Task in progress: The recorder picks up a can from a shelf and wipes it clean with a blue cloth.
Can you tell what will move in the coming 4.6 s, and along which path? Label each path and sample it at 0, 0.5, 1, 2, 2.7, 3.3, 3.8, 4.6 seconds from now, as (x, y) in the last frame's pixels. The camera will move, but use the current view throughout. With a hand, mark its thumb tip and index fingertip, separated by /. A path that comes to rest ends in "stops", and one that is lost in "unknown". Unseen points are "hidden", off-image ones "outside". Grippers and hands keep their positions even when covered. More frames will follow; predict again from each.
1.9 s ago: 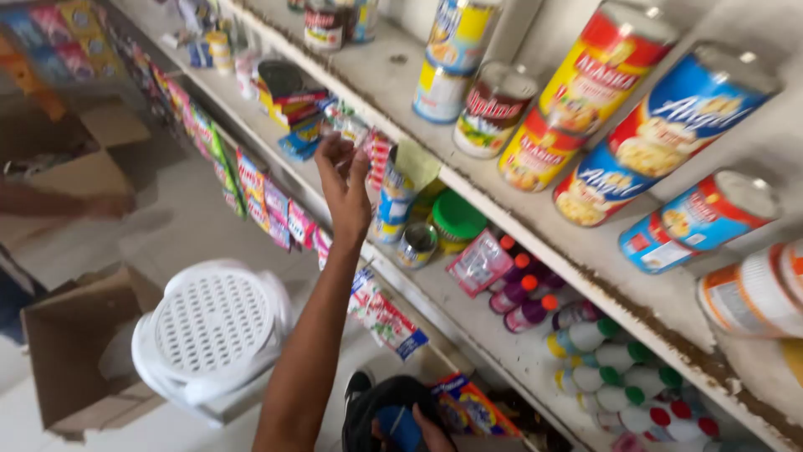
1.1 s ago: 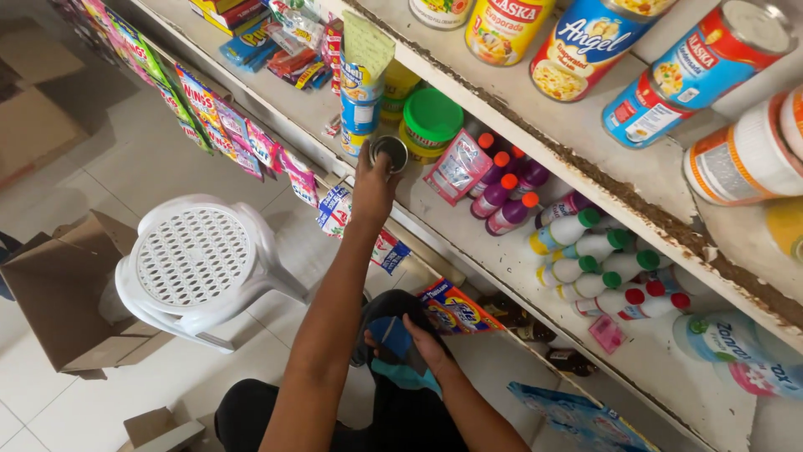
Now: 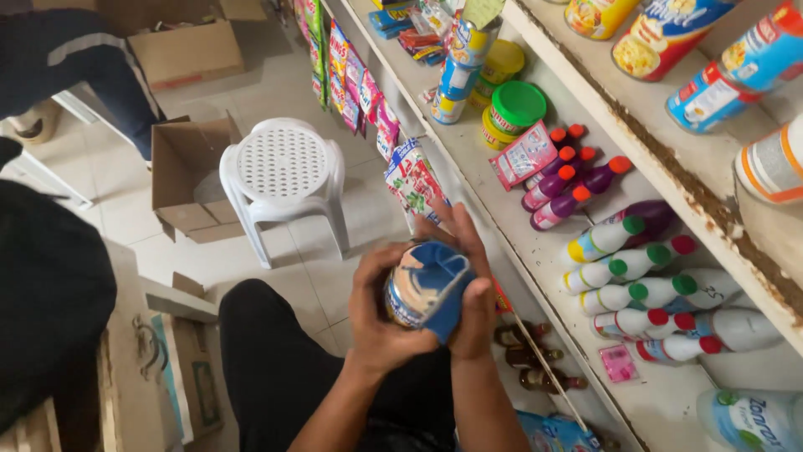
yellow and blue condensed milk can: (419, 286) (471, 451) outside outside outside outside outside outside
blue cloth: (442, 282) (488, 354) outside (459, 428) outside outside outside (517, 358)
left hand: (454, 326)/(396, 253) (483, 432)/(423, 359) outside/(465, 418) outside/(398, 430) outside/(418, 420) outside/(439, 419) outside/(423, 450) outside/(426, 446)
right hand: (488, 285)/(458, 207) (470, 379)/(472, 345) (483, 385)/(470, 353) (485, 398)/(451, 369) (475, 420)/(447, 382) outside/(495, 418) outside/(486, 405) outside/(497, 410)

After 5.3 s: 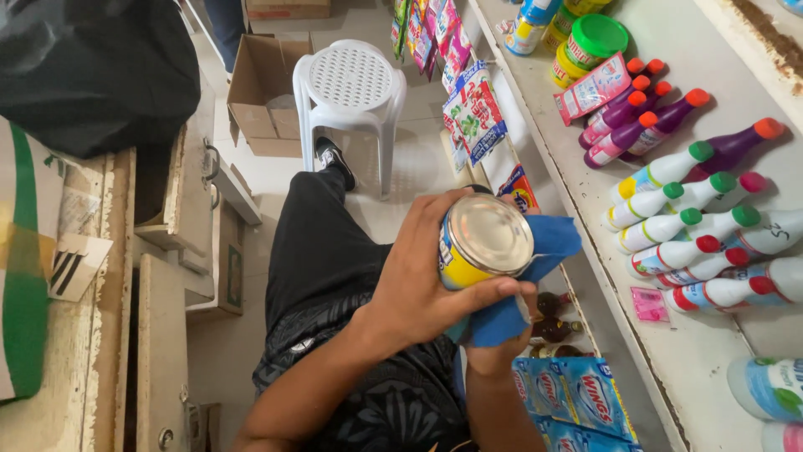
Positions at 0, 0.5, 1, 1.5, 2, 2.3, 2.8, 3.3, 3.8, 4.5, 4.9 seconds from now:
yellow and blue condensed milk can: (484, 244) (475, 243) (473, 245) (492, 270) (502, 304) (489, 271) (467, 261) (468, 267) (471, 266) (464, 256) (453, 241)
blue cloth: (527, 270) (516, 279) (517, 276) (544, 274) (565, 306) (545, 281) (503, 278) (502, 286) (507, 271) (500, 279) (474, 276)
left hand: (513, 291)/(475, 194) (500, 288)/(469, 195) (499, 289)/(468, 201) (510, 327)/(493, 217) (511, 369)/(513, 243) (503, 327)/(492, 217) (477, 295)/(471, 207) (478, 300)/(469, 217) (483, 302)/(471, 218) (475, 279)/(461, 211) (470, 261)/(455, 204)
right hand: (529, 338)/(507, 290) (516, 301)/(492, 269) (516, 292)/(496, 259) (513, 298)/(501, 259) (515, 289)/(513, 237) (504, 291)/(510, 235) (503, 303)/(491, 252) (499, 310)/(503, 268) (532, 303)/(491, 246) (510, 309)/(517, 225) (496, 266)/(493, 216)

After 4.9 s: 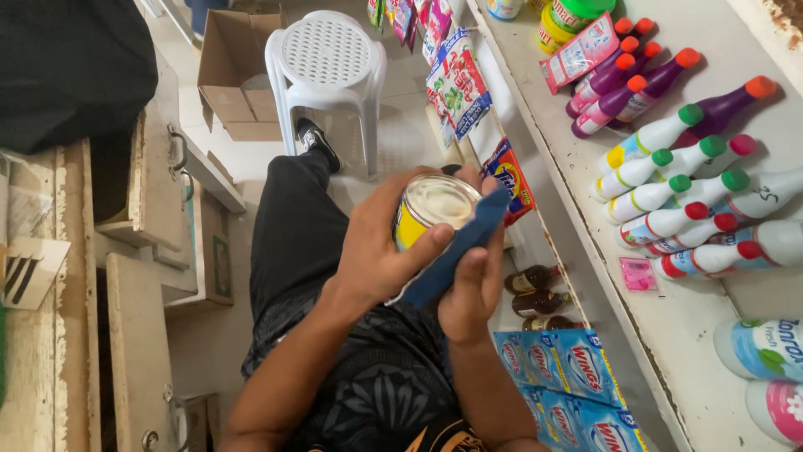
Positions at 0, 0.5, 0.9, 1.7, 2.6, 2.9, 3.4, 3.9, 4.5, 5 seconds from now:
yellow and blue condensed milk can: (435, 215) (436, 226) (435, 219) (432, 219) (439, 215) (451, 228) (443, 225) (435, 219) (438, 224) (428, 215)
blue cloth: (458, 251) (464, 276) (457, 276) (455, 248) (465, 249) (487, 266) (483, 265) (465, 278) (470, 279) (452, 267)
left hand: (453, 235)/(437, 176) (452, 237)/(435, 174) (457, 238)/(429, 174) (456, 239)/(435, 175) (462, 231)/(434, 170) (478, 252)/(452, 178) (461, 238)/(438, 174) (451, 229)/(429, 168) (459, 238)/(432, 174) (447, 228)/(424, 169)
right hand: (481, 239)/(477, 186) (444, 225)/(499, 185) (447, 222)/(502, 188) (499, 242)/(492, 176) (486, 246)/(477, 200) (447, 238)/(492, 179) (469, 221)/(503, 175) (482, 252)/(490, 186) (495, 251)/(508, 190) (480, 263)/(480, 187)

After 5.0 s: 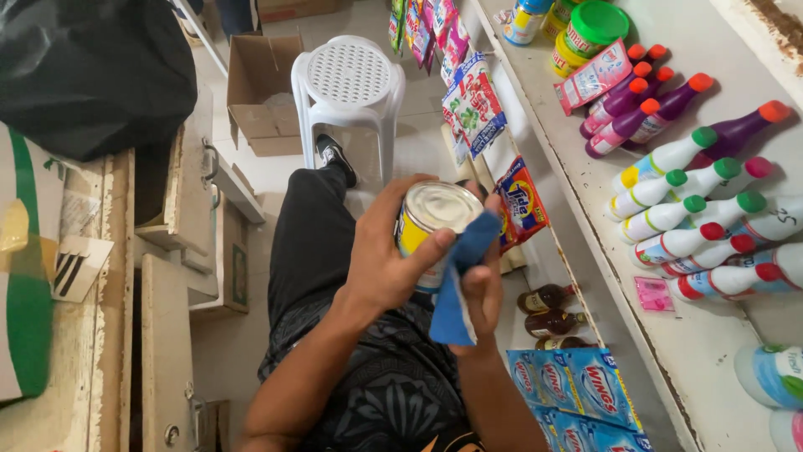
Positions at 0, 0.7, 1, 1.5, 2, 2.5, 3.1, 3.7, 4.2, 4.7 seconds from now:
yellow and blue condensed milk can: (438, 226) (433, 223) (394, 245) (297, 245) (283, 220) (188, 205) (123, 199) (71, 175) (90, 187) (110, 181)
blue cloth: (460, 276) (445, 262) (453, 231) (377, 208) (357, 199) (242, 152) (178, 179) (146, 192) (229, 153) (218, 175)
left hand: (456, 238)/(434, 183) (451, 239)/(424, 180) (387, 251)/(405, 184) (270, 259)/(321, 178) (249, 230)/(261, 154) (209, 214)/(101, 138) (155, 202)/(64, 127) (23, 222)/(40, 120) (77, 200)/(21, 115) outside/(75, 118)
right hand: (487, 273)/(488, 201) (442, 257)/(494, 200) (412, 245)/(447, 166) (404, 205)/(376, 175) (350, 166)/(340, 172) (255, 211)/(241, 153) (203, 194)/(178, 156) (158, 235)/(157, 136) (219, 193)/(195, 143) (211, 208)/(194, 153)

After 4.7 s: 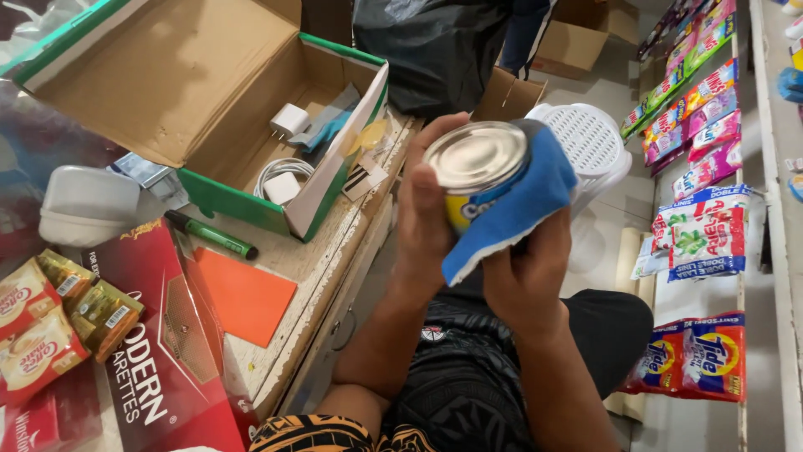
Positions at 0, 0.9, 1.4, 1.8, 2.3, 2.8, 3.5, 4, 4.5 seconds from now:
yellow and blue condensed milk can: (478, 173) (524, 267) (550, 264) (558, 269) (576, 277) (578, 286) (572, 289) (589, 248) (621, 254)
blue cloth: (521, 201) (564, 259) (604, 275) (605, 272) (631, 291) (634, 279) (622, 289) (585, 333) (631, 338)
left hand: (422, 173)/(466, 114) (558, 280)/(522, 149) (570, 293)/(546, 157) (572, 287)/(554, 163) (610, 312)/(575, 172) (610, 307)/(586, 181) (604, 307)/(582, 187) (593, 253)/(571, 183) (655, 302)/(603, 195)
right hand: (494, 221)/(515, 176) (566, 277)/(552, 253) (610, 308)/(593, 269) (612, 301)/(594, 266) (640, 320)/(611, 299) (644, 285)/(623, 263) (633, 304)/(612, 280) (583, 323)/(625, 282) (634, 331)/(615, 288)

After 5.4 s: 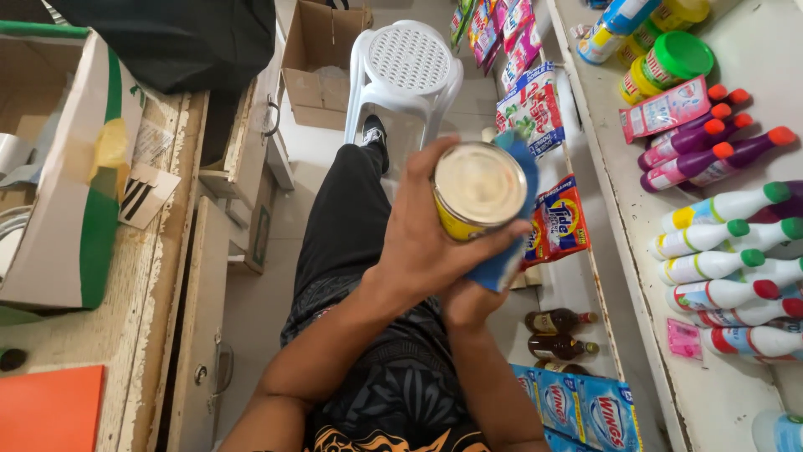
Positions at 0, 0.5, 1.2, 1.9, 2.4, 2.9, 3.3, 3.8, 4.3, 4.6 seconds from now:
yellow and blue condensed milk can: (478, 191) (507, 200) (470, 215) (482, 220) (480, 217) (478, 225) (470, 200) (461, 203) (480, 181) (475, 185)
blue cloth: (512, 239) (546, 236) (501, 256) (516, 245) (512, 242) (526, 244) (501, 238) (486, 246) (526, 219) (520, 219)
left hand: (517, 231)/(449, 139) (515, 244)/(485, 148) (480, 237)/(475, 166) (500, 239)/(479, 187) (503, 239)/(476, 177) (507, 258)/(474, 181) (484, 226)/(466, 163) (467, 225)/(465, 152) (501, 210)/(467, 130) (494, 205)/(467, 129)
right hand: (514, 247)/(511, 211) (523, 223)/(556, 173) (453, 270)/(484, 232) (491, 266)/(499, 236) (490, 261)/(495, 231) (509, 212)/(503, 155) (463, 255)/(494, 215) (442, 265)/(477, 227) (470, 236)/(509, 199) (481, 234)/(513, 199)

